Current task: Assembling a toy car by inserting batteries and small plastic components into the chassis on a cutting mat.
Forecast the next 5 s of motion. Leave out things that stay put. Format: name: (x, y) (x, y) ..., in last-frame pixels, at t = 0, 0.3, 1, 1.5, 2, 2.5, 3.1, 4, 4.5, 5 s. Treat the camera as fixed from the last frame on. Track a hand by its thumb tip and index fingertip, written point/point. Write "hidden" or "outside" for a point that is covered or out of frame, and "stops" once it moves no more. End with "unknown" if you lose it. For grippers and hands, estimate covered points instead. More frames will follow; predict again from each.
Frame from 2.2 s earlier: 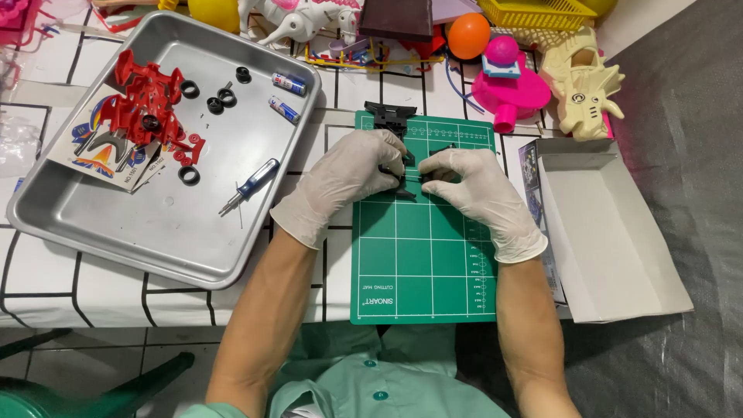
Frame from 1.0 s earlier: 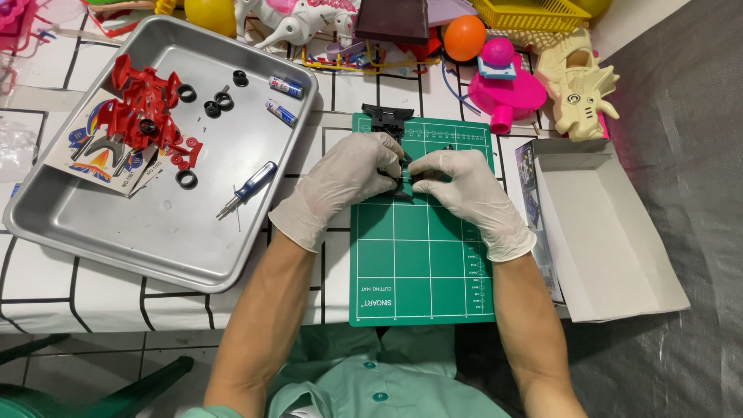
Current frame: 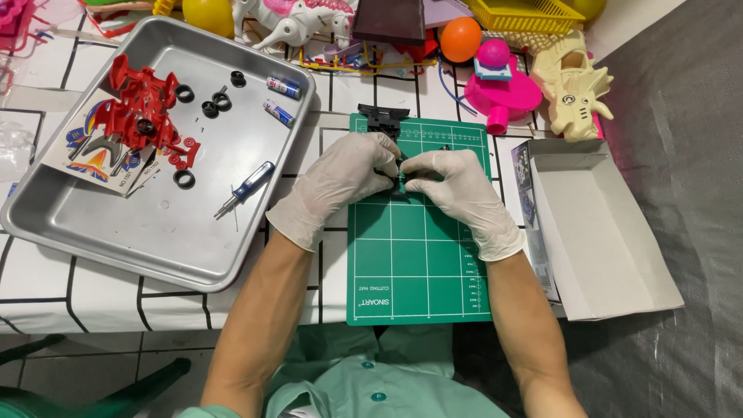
black toy car chassis: (384, 138) (384, 139) (383, 145) (390, 144) (396, 133) (403, 121) (407, 112) stops
black wheel with metal axle: (413, 175) (411, 174) (411, 170) (413, 173) (417, 169) (426, 159) (430, 146) (429, 144) stops
left hand: (410, 180)/(404, 162) (405, 179)/(406, 164) (376, 135)/(359, 135) (385, 144)/(362, 139) (386, 144)/(371, 136) (407, 142)/(399, 125) (412, 146)/(404, 112) (412, 143)/(401, 112) (416, 135)/(405, 114) (406, 137)/(393, 115)
right hand: (406, 187)/(399, 172) (405, 184)/(398, 168) (408, 184)/(401, 160) (410, 185)/(401, 165) (417, 178)/(409, 159) (423, 168)/(420, 150) (428, 161)/(433, 132) (425, 150)/(431, 130) (425, 148)/(431, 127) (420, 147)/(432, 134)

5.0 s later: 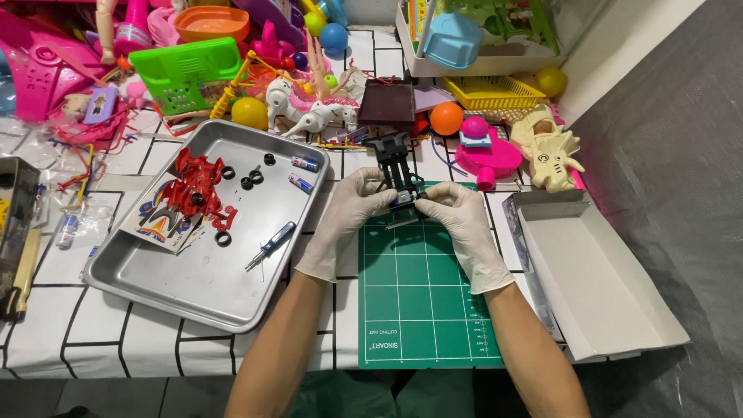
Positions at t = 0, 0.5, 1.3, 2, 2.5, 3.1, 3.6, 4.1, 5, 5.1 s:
black toy car chassis: (397, 176) (400, 171) (413, 162) (441, 145) (432, 149) (427, 152) (429, 150) (423, 155) (415, 162) (416, 162)
black wheel with metal axle: (420, 195) (425, 189) (438, 182) (464, 173) (457, 175) (454, 178) (454, 177) (450, 178) (444, 182) (444, 182)
black wheel hub: (246, 183) (246, 183) (324, 181) (413, 179) (409, 184) (408, 185) (408, 185) (408, 191) stops
left hand: (400, 194)/(389, 178) (404, 188)/(391, 170) (248, 192)/(246, 182) (413, 184)/(415, 162) (410, 186)/(411, 169) (411, 188)/(408, 172) (407, 185)/(409, 172) (408, 190)/(407, 178) (406, 197)/(403, 187) (406, 198)/(403, 188)
right hand: (414, 203)/(424, 191) (414, 200)/(425, 187) (430, 190)/(440, 179) (453, 180)/(466, 172) (446, 186)/(460, 175) (441, 185)/(458, 174) (441, 185)/(459, 175) (439, 185)/(455, 173) (437, 185)/(449, 182) (438, 184)/(449, 182)

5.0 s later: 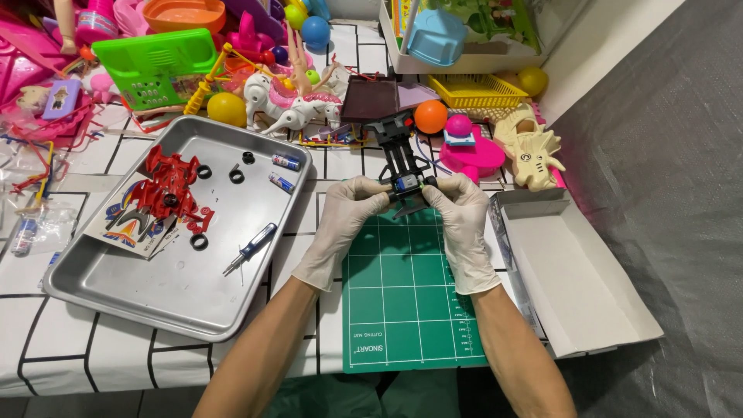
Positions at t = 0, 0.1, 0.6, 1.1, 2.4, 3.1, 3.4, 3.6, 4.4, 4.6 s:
black wheel hub: (391, 194) (392, 194) (394, 187) (389, 188) (391, 181) stops
left hand: (391, 198)/(388, 187) (392, 198)/(388, 188) (404, 194)/(393, 179) (398, 197)/(389, 182) (394, 187)/(390, 175) stops
right hand: (423, 185)/(435, 183) (424, 185)/(435, 183) (425, 180)/(436, 178) (419, 183)/(429, 181) (432, 173)/(434, 174) stops

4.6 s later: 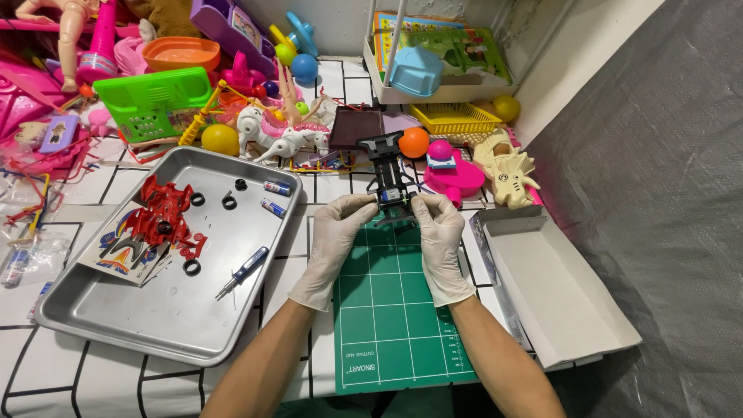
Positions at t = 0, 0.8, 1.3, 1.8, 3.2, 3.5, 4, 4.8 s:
black toy car chassis: (389, 176) (388, 174) (388, 173) (388, 173) (395, 173) (397, 172) (397, 174) (405, 168)
black wheel with metal axle: (412, 196) (413, 194) (413, 195) (413, 196) (419, 192) (421, 191) (421, 192) (430, 191)
black rubber tire: (229, 202) (229, 202) (229, 202) (229, 202) hidden hidden hidden (376, 197)
left hand: (379, 206)/(373, 194) (378, 207)/(373, 197) (382, 207)/(374, 194) (379, 207)/(374, 195) (266, 197)/(261, 183) (232, 208)/(233, 204) (342, 200)/(339, 189) (376, 197)/(379, 195)
right hand: (414, 196)/(417, 197) (408, 197)/(419, 190) (406, 199)/(418, 190) (404, 201)/(418, 191) (415, 194)/(425, 191) (416, 192)/(427, 188) (419, 193)/(429, 192) (428, 194)/(438, 193)

